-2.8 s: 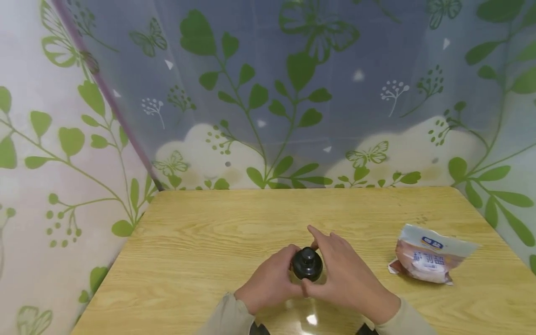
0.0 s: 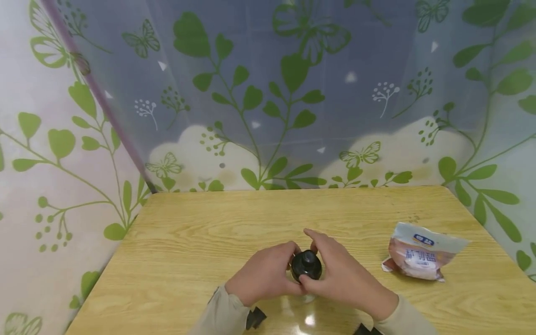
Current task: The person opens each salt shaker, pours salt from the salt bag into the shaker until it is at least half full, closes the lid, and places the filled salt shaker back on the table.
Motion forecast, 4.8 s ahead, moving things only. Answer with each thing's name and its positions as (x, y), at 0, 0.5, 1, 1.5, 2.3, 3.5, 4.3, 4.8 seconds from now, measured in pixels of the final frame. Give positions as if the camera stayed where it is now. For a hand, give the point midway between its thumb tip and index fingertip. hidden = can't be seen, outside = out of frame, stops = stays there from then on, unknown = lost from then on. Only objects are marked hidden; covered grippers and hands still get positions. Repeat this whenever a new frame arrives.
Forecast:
black salt shaker lid: (307, 264) (307, 263) (308, 264) (308, 263) (306, 265) (315, 253) (336, 235) (345, 246)
right hand: (299, 248) (298, 245) (300, 248) (299, 244) (303, 249) (312, 234) (329, 223) (335, 236)

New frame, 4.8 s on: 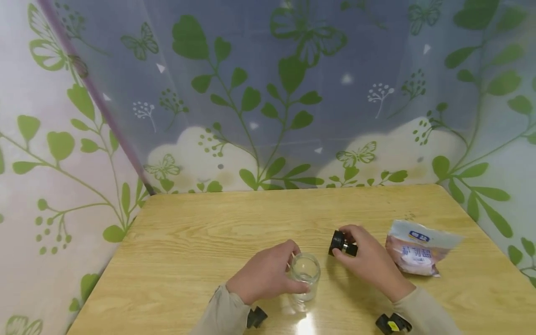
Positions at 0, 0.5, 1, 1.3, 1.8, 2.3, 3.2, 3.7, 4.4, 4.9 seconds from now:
black salt shaker lid: (343, 244) (334, 260) stops
printed plastic salt bag: (417, 248) (417, 248) (417, 248) (417, 248) (417, 248) (418, 249) (407, 254) (395, 262) (371, 257) (372, 261)
left hand: (304, 267) (304, 267) (306, 268) (306, 268) (306, 265) (306, 262) (311, 249) (321, 245) (342, 239) (353, 240)
right hand: (333, 235) (335, 243) (361, 247) (446, 238) (448, 235) (436, 238) (422, 234) (406, 237) (386, 229) (390, 237)

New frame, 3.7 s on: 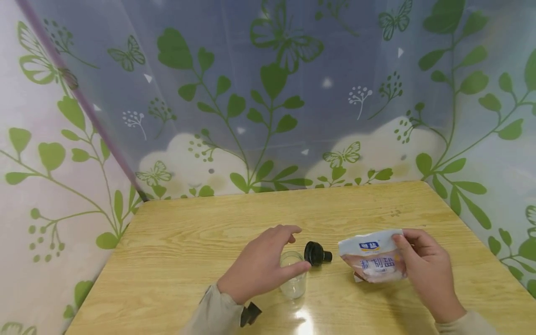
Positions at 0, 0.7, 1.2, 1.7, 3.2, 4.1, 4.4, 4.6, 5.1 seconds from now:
printed plastic salt bag: (374, 256) (349, 251) (350, 255) (359, 252) (331, 233) (321, 235) (321, 230) stops
left hand: (305, 243) (324, 236) (333, 236) (344, 233) (309, 228) (291, 238) (289, 236) (288, 237) (282, 239)
right hand: (387, 232) (365, 224) (370, 233) (356, 253) (336, 220) (332, 222) (332, 216) stops

